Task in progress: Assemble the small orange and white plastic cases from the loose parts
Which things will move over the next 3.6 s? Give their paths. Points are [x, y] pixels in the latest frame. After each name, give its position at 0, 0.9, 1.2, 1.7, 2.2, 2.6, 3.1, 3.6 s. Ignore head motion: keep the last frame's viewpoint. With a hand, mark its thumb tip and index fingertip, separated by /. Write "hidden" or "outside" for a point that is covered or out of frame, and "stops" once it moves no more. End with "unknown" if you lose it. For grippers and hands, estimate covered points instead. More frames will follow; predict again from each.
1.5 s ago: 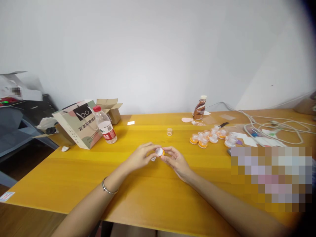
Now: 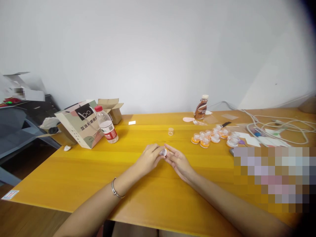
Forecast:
orange plastic case base: [165, 153] [167, 150] [166, 152] [165, 154] [170, 149] [175, 145] [166, 150] [167, 150]
white round insert: [164, 152] [167, 149] [166, 150] [165, 152] [170, 148] [175, 143] [165, 149] [165, 150]
small white patterned charm: hidden [156, 156] [163, 152] [164, 154] [170, 149] [175, 144] [165, 150] [165, 150]
clear plastic case lid: [171, 132] [171, 132] [171, 132] [171, 132] [171, 132] [167, 139] [161, 148] [160, 149]
left hand: [164, 156]/[166, 151] [157, 158]/[157, 156] [159, 153]/[164, 149] [162, 155]/[165, 154] [165, 144]/[165, 137] [172, 134]/[172, 127] [163, 151]/[162, 142] [163, 151]/[163, 146]
right hand: [166, 152]/[165, 144] [170, 148]/[170, 141] [169, 150]/[170, 142] [166, 152]/[167, 144] [172, 147]/[173, 142] [178, 143]/[178, 140] [169, 150]/[167, 145] [166, 153]/[166, 145]

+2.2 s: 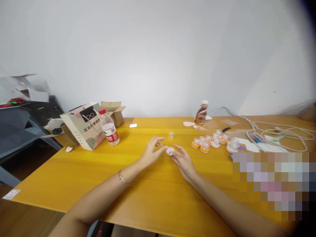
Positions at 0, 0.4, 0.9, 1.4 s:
white round insert: [170, 151] [175, 147] [165, 152] [166, 153]
small white patterned charm: [170, 152] [175, 147] [165, 153] [166, 153]
clear plastic case lid: [171, 136] [167, 142] [161, 151] [161, 152]
left hand: [166, 147]/[166, 140] [172, 137]/[172, 131] [164, 154]/[162, 145] [163, 154]/[163, 149]
right hand: [172, 150]/[173, 145] [178, 147]/[178, 143] [169, 153]/[167, 148] [166, 156]/[166, 148]

